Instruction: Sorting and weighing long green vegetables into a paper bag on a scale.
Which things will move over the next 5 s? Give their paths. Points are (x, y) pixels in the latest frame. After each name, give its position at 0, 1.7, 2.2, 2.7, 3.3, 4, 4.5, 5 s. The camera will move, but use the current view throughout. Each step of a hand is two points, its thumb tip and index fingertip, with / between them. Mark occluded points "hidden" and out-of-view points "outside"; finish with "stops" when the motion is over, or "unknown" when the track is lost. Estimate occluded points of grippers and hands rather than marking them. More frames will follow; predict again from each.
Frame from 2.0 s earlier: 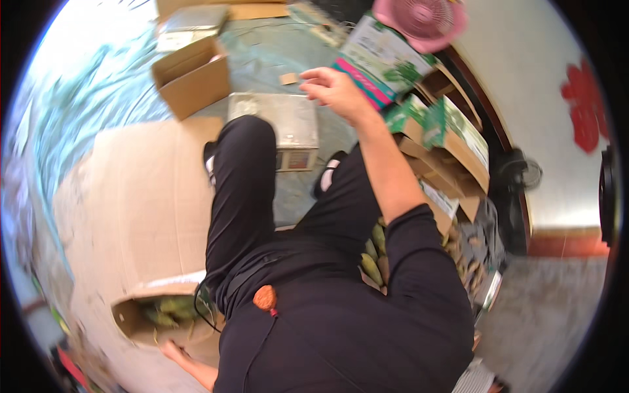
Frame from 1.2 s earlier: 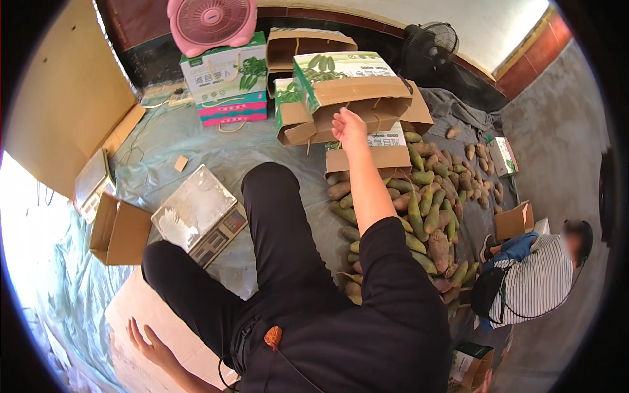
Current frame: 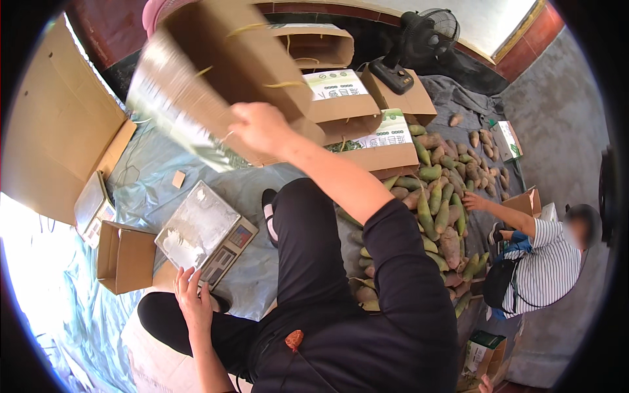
green and white carton with yellow handles: (216, 84) (183, 217) (183, 220) (184, 221) (173, 233) (179, 220) (175, 223) (179, 220)
long green radish: hidden (368, 237) (366, 237) (364, 221) (166, 188) hidden hidden hidden
thick brown radish: hidden (357, 264) (357, 264) (357, 264) (357, 264) (357, 264) (393, 267) (394, 268)
left hand: (204, 287)/(199, 273) (180, 261)/(175, 255) (183, 261)/(179, 257) (182, 260)/(178, 256) (181, 262)/(176, 254) stops
right hand: (232, 130)/(237, 122) (366, 260)/(363, 252) (374, 255)/(371, 249) (371, 220)/(373, 206) (170, 185)/(173, 158) (304, 172)/(305, 160) (370, 274)/(368, 269) (373, 273)/(371, 268)

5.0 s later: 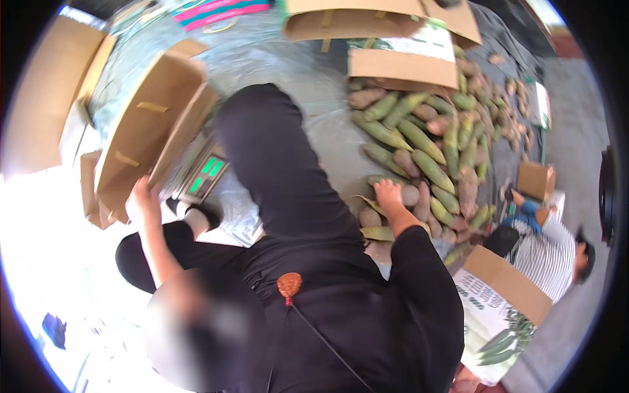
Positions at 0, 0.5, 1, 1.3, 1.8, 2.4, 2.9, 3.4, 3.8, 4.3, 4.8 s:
green and white carton with yellow handles: (155, 133) (152, 137) (146, 154) (149, 143) (158, 139) (150, 142) (152, 136) (150, 138) (150, 141) (145, 145) (154, 133)
thick brown radish: (404, 195) (383, 109) (120, 101) hidden hidden hidden hidden (182, 116) stops
pale green tapered radish: hidden hidden hidden (399, 215) (399, 215) (399, 215) (402, 202) (377, 177) (285, 28) (161, 150) (161, 150)
left hand: (153, 186)/(147, 178) (161, 186)/(158, 182) (157, 190)/(151, 181) (155, 187)/(148, 178) (153, 188)/(148, 184) (149, 191)/(141, 183) (153, 191)/(146, 183) (162, 190)/(159, 185) (158, 193)/(154, 185) (155, 189)/(151, 180) (152, 188)/(148, 179)
right hand: (381, 194)/(379, 188) (381, 119)/(396, 99) (133, 107)/(120, 81) (151, 133)/(148, 124) (316, 54)/(320, 36) (369, 206)/(371, 198) (375, 206)/(377, 205) (396, 152)/(394, 148) (347, 10)/(333, 0) (146, 96)/(144, 76) (372, 109)/(377, 101)

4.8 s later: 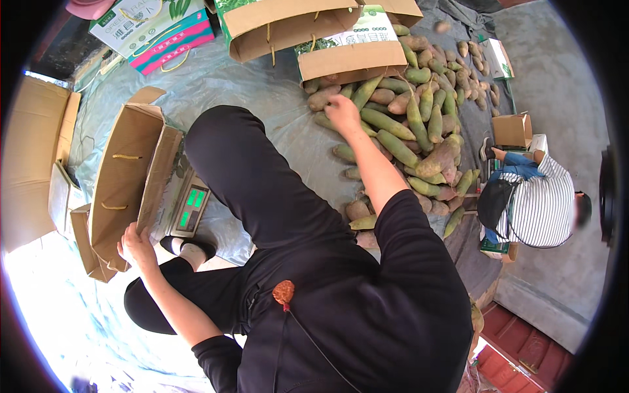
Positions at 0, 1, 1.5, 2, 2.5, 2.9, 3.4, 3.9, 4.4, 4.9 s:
green and white carton with yellow handles: (134, 179) (131, 182) (129, 185) (129, 188) (130, 201) (133, 183) stops
long green radish: (397, 148) (383, 144) (347, 117) (56, 147) hidden hidden hidden hidden hidden hidden
right hand: (328, 107)/(331, 98) (389, 156)/(397, 141) (355, 126)/(364, 109) (108, 121)/(86, 83) (98, 185)/(88, 158) (285, 93)/(285, 85) (371, 161)/(373, 154) (368, 163)/(365, 157) (314, 171)/(310, 168) (335, 166)/(334, 150)

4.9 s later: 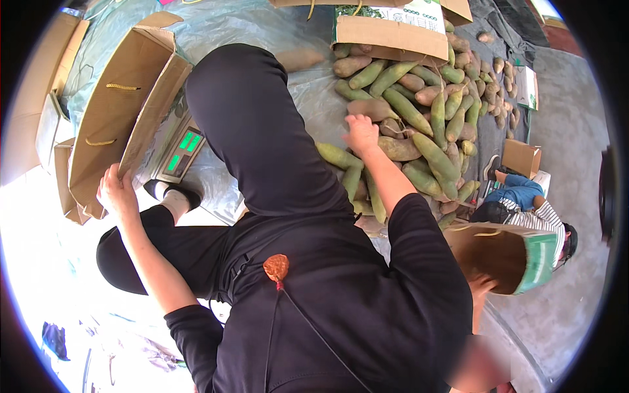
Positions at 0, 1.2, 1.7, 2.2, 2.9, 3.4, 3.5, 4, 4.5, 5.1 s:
green and white carton with yellow handles: (128, 113) (123, 122) (120, 122) (120, 124) (125, 124) (127, 115) (124, 117) (122, 123) (125, 123) (114, 125)
plump green radish: (338, 156) hidden (327, 37) (118, 98) (145, 95) stops
short brown radish: hidden hidden hidden hidden hidden hidden (284, 129) (283, 131) (291, 100) (306, 48)
right hand: (346, 138)/(349, 122) (335, 143)/(335, 140) (356, 22)/(345, 17) (98, 47)/(99, 30) (302, 62)/(299, 57) (323, 102)/(323, 97) (324, 120)/(325, 117) (301, 137)/(295, 116) (300, 131)/(293, 120) (305, 72)/(315, 48)

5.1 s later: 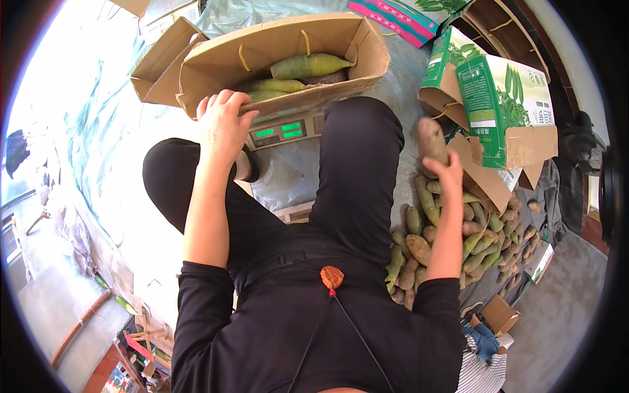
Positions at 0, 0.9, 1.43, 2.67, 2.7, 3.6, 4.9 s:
green and white carton with yellow handles: (281, 67) (283, 74) (276, 79) (283, 66) (282, 66) (275, 67) (283, 67)
short brown radish: (431, 142) (257, 78) stops
long green radish with yellow tip: hidden hidden hidden (360, 236) (365, 235) (375, 49) (321, 83)
left hand: (253, 113)/(247, 102) (241, 109)/(239, 101) (247, 108)/(243, 98) (230, 103)/(228, 92) (231, 104)/(229, 92) (249, 110)/(248, 100) (194, 86)/(188, 72)
right hand: (425, 161)/(438, 148) (418, 138)/(421, 127) (384, 222)/(387, 217) (372, 233)/(376, 232) (379, 232)/(383, 230) (432, 64)/(433, 46) (382, 40)/(393, 44)

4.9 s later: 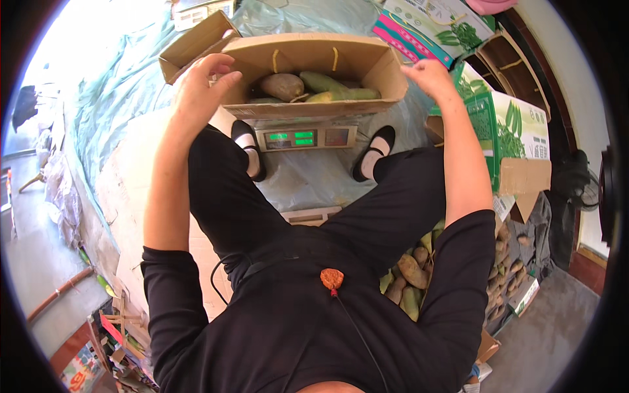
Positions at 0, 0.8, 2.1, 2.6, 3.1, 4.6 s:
green and white carton with yellow handles: (313, 77) (310, 79) (178, 241) (175, 240) (161, 230) (188, 274)
green and white carton with yellow handles: (509, 142) (509, 142) (509, 142) (509, 142) (509, 142) (502, 95)
left hand: (234, 75)/(229, 61) (228, 82)/(216, 88) (147, 266)/(146, 270) (151, 210)/(141, 203) (215, 224)/(210, 210) (177, 132)/(178, 121)
right hand: (403, 67)/(412, 72) (392, 75)/(403, 77) (211, 218)/(214, 213) (172, 182)/(177, 177) (490, 129)/(492, 122) (510, 119)/(512, 110)

